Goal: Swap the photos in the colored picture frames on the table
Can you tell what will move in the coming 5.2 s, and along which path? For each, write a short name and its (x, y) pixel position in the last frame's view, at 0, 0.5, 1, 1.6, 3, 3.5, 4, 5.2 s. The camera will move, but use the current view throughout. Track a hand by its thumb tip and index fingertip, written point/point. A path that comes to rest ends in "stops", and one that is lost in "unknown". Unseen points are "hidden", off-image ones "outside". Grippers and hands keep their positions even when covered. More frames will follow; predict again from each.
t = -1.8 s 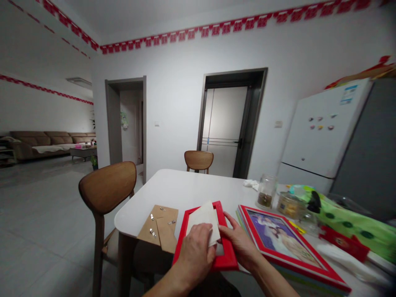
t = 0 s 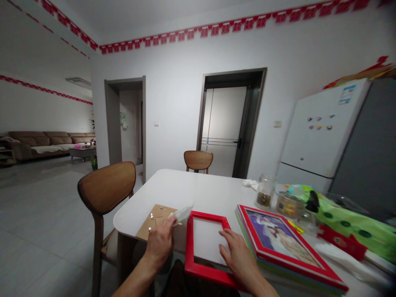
wedding photo with white backing sheet: (181, 216) (206, 226) (218, 239) (214, 239) (215, 257) hidden hidden hidden
brown backing board with stand: (158, 224) (158, 224) (158, 224) (158, 224) (203, 233) (209, 236) (208, 239) (206, 243)
left hand: (171, 227)/(178, 217) (190, 228)/(191, 223) (200, 259)/(198, 236) (206, 275)/(202, 248) (201, 243)/(210, 235) (211, 271)/(213, 247) (204, 280)/(203, 262) (204, 282)/(199, 255)
right hand: (223, 244)/(219, 232) (219, 226)/(215, 221) (229, 232)/(222, 224) (223, 232)/(222, 233) (216, 233)/(215, 223) (224, 253)/(218, 242) (223, 259)/(217, 248) (221, 240)/(218, 247)

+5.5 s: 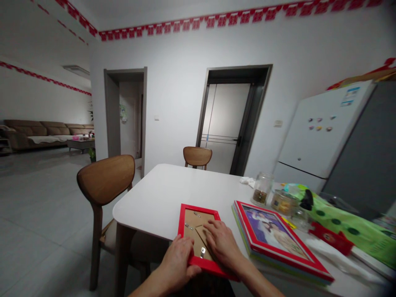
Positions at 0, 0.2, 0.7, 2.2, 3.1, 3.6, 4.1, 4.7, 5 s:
red picture frame: (204, 236) (202, 237) (201, 240) (202, 228) (281, 228) (241, 211) (206, 189) (212, 191) (212, 191)
wedding photo with white backing sheet: hidden hidden hidden hidden (280, 227) (241, 211) (206, 188) (219, 191) (219, 191)
brown backing board with stand: (202, 235) (201, 236) (200, 240) (202, 227) hidden hidden hidden hidden hidden
stack of colored picture frames: (274, 235) (274, 235) (274, 235) (274, 235) (274, 235) (241, 227) (207, 201) (207, 192) (207, 192)
left hand: (199, 271)/(196, 247) (199, 277)/(197, 253) (199, 284)/(196, 256) (201, 257)/(205, 236) (262, 236)/(250, 218) unknown
right hand: (206, 232)/(202, 228) (192, 227)/(190, 233) (194, 224)/(192, 225) (228, 219)/(224, 217) (295, 227)/(297, 233) (263, 220)/(258, 221) (224, 192)/(225, 192) (230, 178)/(237, 153) (234, 171)/(226, 175)

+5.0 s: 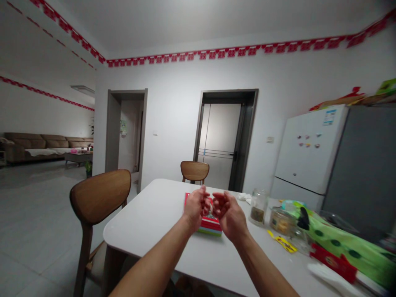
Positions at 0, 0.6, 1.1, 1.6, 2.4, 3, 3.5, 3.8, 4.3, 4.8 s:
red picture frame: (204, 210) (200, 208) (200, 219) (219, 261) (209, 273) (208, 270) stops
wedding photo with white backing sheet: (208, 209) (199, 207) (200, 216) hidden hidden hidden hidden hidden hidden hidden
brown backing board with stand: hidden hidden hidden (218, 260) (208, 271) (207, 269) (205, 268) (204, 270) (204, 269) (205, 266)
left hand: (205, 185)/(209, 193) (188, 195)/(198, 214) (192, 224)/(194, 226) outside/(236, 275) outside (187, 272)/(188, 249) stops
right hand: (225, 191)/(218, 195) (205, 198)/(206, 212) (200, 237)/(195, 228) (238, 245)/(224, 240) (230, 271)/(225, 256) (226, 262)/(221, 261) (191, 253)/(189, 256) (195, 246)/(195, 248) (203, 247)/(200, 237) (209, 289)/(204, 283)

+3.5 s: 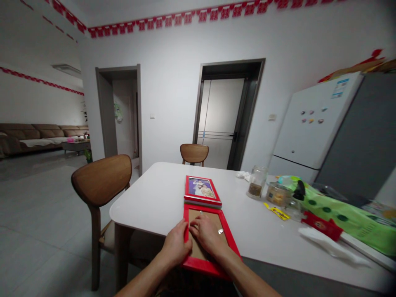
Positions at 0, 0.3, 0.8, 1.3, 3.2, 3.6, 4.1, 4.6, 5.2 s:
red picture frame: (207, 236) (208, 237) (208, 236) (209, 237) (208, 238) (208, 238) (211, 238) (218, 237) (218, 234)
wedding photo with white backing sheet: hidden hidden hidden hidden (206, 234) (206, 234) (210, 236) (218, 232) (192, 214)
brown backing board with stand: (207, 236) (205, 237) (205, 237) (207, 235) hidden (161, 219) stops
right hand: (192, 225)/(191, 227) (197, 218)/(197, 220) (204, 219)/(201, 211) (210, 252)/(205, 247) (216, 240)/(213, 234) (216, 241)/(211, 234) (230, 235)/(230, 221) unknown

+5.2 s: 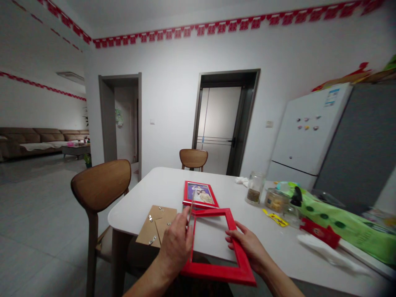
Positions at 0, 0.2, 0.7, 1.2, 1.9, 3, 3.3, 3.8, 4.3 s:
red picture frame: (217, 241) (224, 244) (223, 247) (222, 247) (220, 253) (216, 248) (214, 247) (214, 246) (210, 244)
wedding photo with white backing sheet: (190, 219) (187, 231) (191, 238) (191, 238) (204, 224) (218, 243) (215, 241) (212, 240) (209, 242)
left hand: (191, 229)/(191, 209) (171, 229)/(169, 216) (174, 244)/(174, 234) (191, 262)/(198, 244) (194, 229)/(195, 220) (201, 283)/(202, 260) (200, 282)/(201, 261) (202, 284)/(204, 268) (200, 287)/(203, 263)
right hand: (226, 230)/(232, 220) (237, 234)/(240, 225) (239, 237)/(239, 231) (238, 239)/(237, 233) (213, 231)/(208, 232) (227, 231)/(218, 224) (224, 230)/(216, 222) (220, 228)/(217, 223) (219, 235)/(222, 231)

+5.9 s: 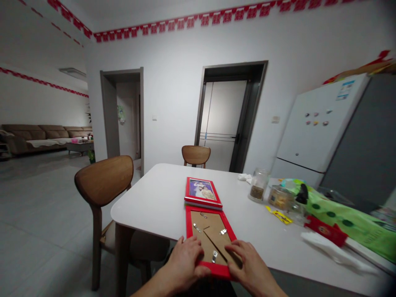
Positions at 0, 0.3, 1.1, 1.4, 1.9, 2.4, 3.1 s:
red picture frame: (211, 236) (211, 236) (207, 237) (208, 237) (208, 238) (205, 238) (207, 246)
brown backing board with stand: (210, 236) (207, 236) (207, 235) (207, 236) (207, 237) (205, 235) (206, 246)
left hand: (210, 276)/(203, 260) (204, 280)/(201, 258) (202, 273)/(199, 245) (201, 273)/(198, 245) (200, 273)/(198, 244) (200, 274)/(200, 245) (201, 290)/(200, 258)
right hand: (230, 260)/(224, 249) (223, 261)/(219, 250) (210, 274)/(205, 262) (221, 238)/(218, 231) (217, 235)/(216, 234) (194, 234)/(192, 235) (201, 216)/(203, 219)

